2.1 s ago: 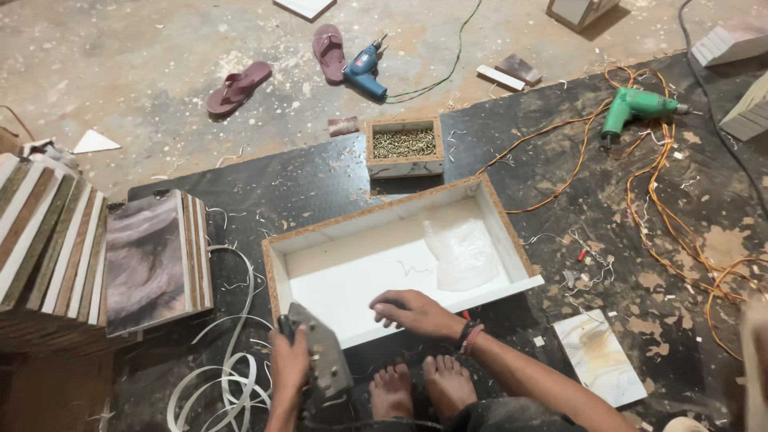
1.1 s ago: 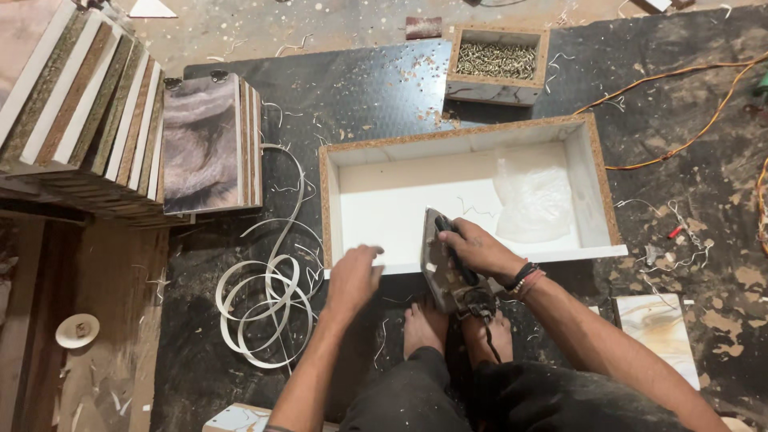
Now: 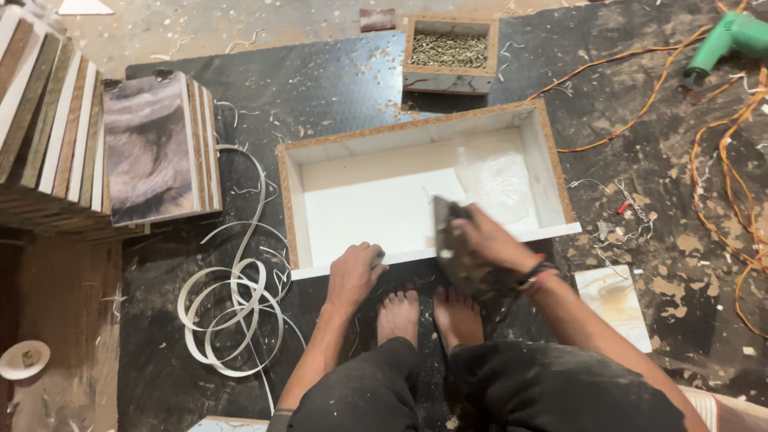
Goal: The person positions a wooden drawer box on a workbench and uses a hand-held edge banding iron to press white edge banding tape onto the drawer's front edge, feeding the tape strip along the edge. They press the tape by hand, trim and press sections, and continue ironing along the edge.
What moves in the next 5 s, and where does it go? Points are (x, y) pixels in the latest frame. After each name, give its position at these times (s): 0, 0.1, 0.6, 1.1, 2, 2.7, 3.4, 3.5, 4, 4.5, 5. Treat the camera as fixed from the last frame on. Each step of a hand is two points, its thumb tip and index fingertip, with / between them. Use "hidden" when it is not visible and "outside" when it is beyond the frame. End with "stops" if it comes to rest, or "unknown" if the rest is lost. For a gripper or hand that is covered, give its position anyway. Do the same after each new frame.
metal clothes iron with black handle: (461, 248) (443, 250) (523, 241) (584, 224) (458, 249) (587, 227) (437, 249) (434, 248) (478, 242) (491, 233) (458, 239)
cut strip of white edge banding: (430, 253) (417, 257) (443, 253) (430, 255) (423, 256) (428, 254) (409, 259) (407, 258) (447, 246) (462, 241) (463, 242)
left hand: (386, 268)/(378, 258) (385, 267)/(377, 257) (386, 267)/(378, 257) (388, 267)/(380, 256) (385, 268)/(378, 257) (387, 270)/(380, 258) (370, 272)/(363, 261) (356, 273)/(349, 264) (372, 269)/(363, 263) (362, 262)/(360, 249) (331, 256)/(318, 246)
right hand: (458, 222)/(458, 219) (440, 229)/(442, 226) (529, 211)/(527, 205) (597, 189)/(598, 191) (457, 227)/(461, 228) (601, 193)/(604, 194) (432, 228)/(441, 233) (427, 228)/(438, 232) (476, 218)/(482, 224) (491, 211)/(496, 217) (456, 219)/(461, 222)

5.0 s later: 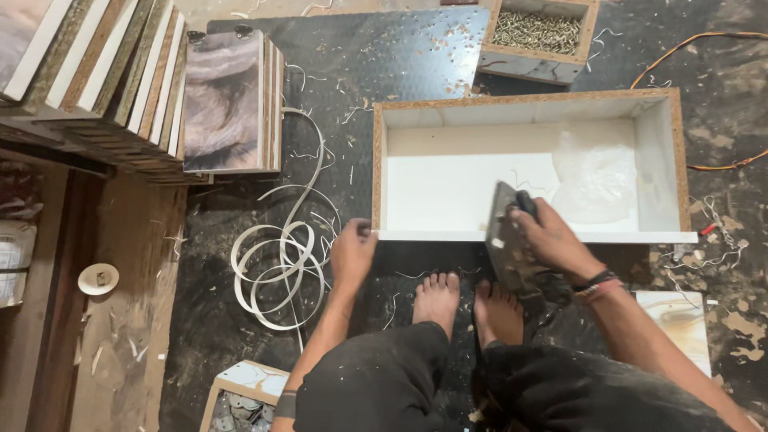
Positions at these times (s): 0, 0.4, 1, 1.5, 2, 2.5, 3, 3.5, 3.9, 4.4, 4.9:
metal clothes iron with black handle: (512, 234) (465, 238) (463, 239) (463, 239) (463, 239) (482, 240) (533, 238) (581, 237) (618, 239) (598, 238) (511, 235)
cut strip of white edge banding: (528, 236) (532, 236) (535, 237) (539, 237) (543, 237) (549, 238) (501, 237) (534, 238) (550, 239) (536, 239) (545, 234)
left hand: (380, 231)/(368, 219) (372, 235)/(367, 232) (374, 232)/(368, 232) (390, 228)/(387, 232) (408, 233)/(405, 237) (402, 224)/(404, 226) (423, 224)/(426, 225) (429, 228)/(433, 228) (427, 227)/(431, 225) (375, 232)/(369, 232) (376, 227)/(374, 227)
right hand: (515, 212)/(519, 217) (461, 219)/(473, 218) (459, 220)/(472, 219) (458, 220)/(471, 221) (458, 221)/(471, 222) (478, 220)/(487, 222) (540, 214)/(542, 216) (598, 210)/(597, 214) (643, 209)/(643, 213) (619, 212)/(621, 216) (517, 208)/(521, 212)

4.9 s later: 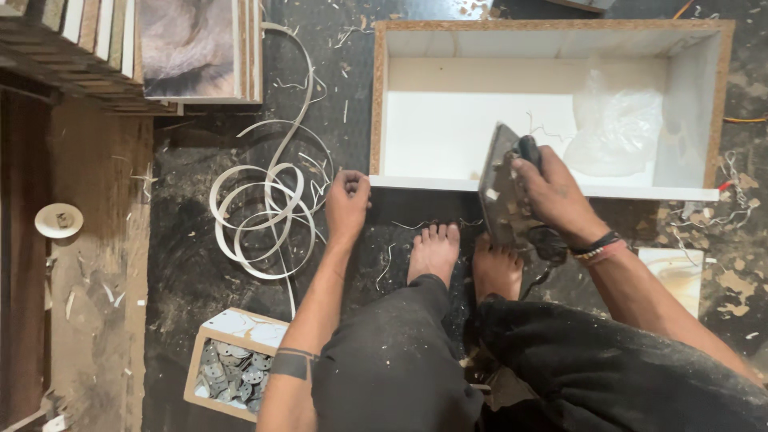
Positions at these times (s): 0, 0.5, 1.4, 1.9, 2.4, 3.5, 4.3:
metal clothes iron with black handle: (508, 188) (452, 176) (400, 181) (400, 174) (398, 169) (426, 185) (414, 182)
cut strip of white edge banding: (540, 188) (559, 186) (553, 180) stops
left hand: (368, 175)/(365, 175) (389, 181)/(385, 166) (388, 129)/(383, 115) (404, 125)/(404, 134) (403, 122)/(407, 134) (432, 132)/(437, 142) (410, 141)/(412, 145)
right hand: (517, 161)/(520, 165) (453, 150)/(467, 156) (387, 162)/(387, 153) (389, 170)/(389, 166) (389, 172)/(391, 166) (418, 177)/(422, 174) (406, 176)/(410, 174)

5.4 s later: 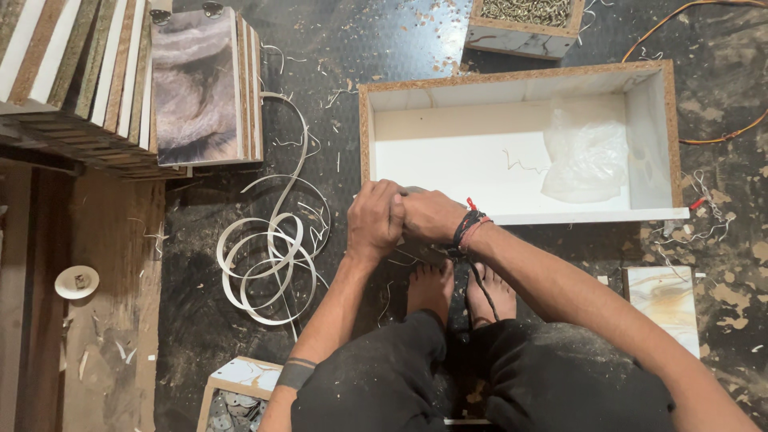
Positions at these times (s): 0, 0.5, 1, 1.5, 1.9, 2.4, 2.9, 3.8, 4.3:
metal clothes iron with black handle: (406, 226) (406, 225) (406, 224) (405, 225) (405, 224) (406, 224) (405, 219) (423, 225) (506, 216)
left hand: (398, 195)/(399, 195) (398, 195)/(398, 196) (399, 195)/(399, 195) (399, 195)/(399, 195) (399, 195)/(398, 195) (399, 195)/(399, 194) (398, 195)/(398, 195) (364, 198)/(366, 188) (391, 231)/(389, 218)
right hand: (397, 222)/(404, 222) (398, 222)/(404, 223) (398, 222)/(403, 222) (399, 222)/(404, 219) (399, 222)/(404, 219) (397, 219)/(405, 220) (398, 219)/(402, 217) (415, 217)/(415, 194) (508, 200)/(518, 191)

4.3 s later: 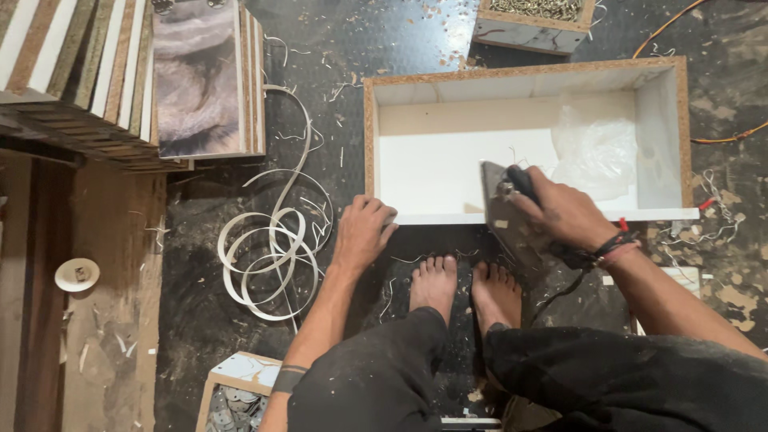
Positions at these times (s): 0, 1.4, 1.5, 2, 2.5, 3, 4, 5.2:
metal clothes iron with black handle: (512, 214) (617, 209) (604, 212) (471, 220) (591, 216) (696, 219) (469, 221) (487, 217)
cut strip of white edge banding: (534, 217) (537, 219) (536, 218) (548, 218) (540, 218) (531, 218) (550, 219) (557, 214)
left hand: (395, 227)/(393, 214) (393, 226)/(389, 215) (393, 227)/(389, 216) (391, 227)/(386, 217) (393, 227)/(388, 215) (394, 227)/(390, 215) (393, 227)/(389, 217) (395, 206)/(402, 190)
right hand: (514, 197)/(525, 187) (634, 189)/(657, 182) (619, 191)/(636, 183) (466, 210)/(483, 188) (603, 193)/(610, 176) (717, 198)/(745, 182) (468, 210)/(477, 192) (490, 205)/(504, 194)

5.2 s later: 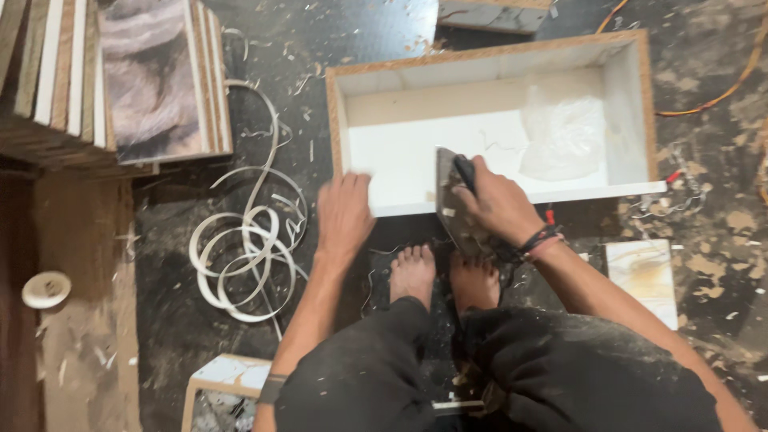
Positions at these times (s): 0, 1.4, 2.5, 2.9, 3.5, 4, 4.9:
metal clothes iron with black handle: (458, 202) (429, 206) (433, 208) (467, 207) (441, 208) (435, 207) (434, 189)
left hand: (365, 197)/(371, 180) (430, 170)/(424, 179) (443, 168)/(437, 173) (480, 166)/(469, 173) (456, 169)/(444, 177) (458, 171)/(440, 183) (454, 149)/(434, 166)
right hand: (460, 189)/(474, 177) (414, 210)/(418, 207) (422, 203)/(424, 195) (452, 193)/(457, 192) (437, 198)/(436, 198) (427, 198)/(430, 194) (429, 190)/(442, 188)

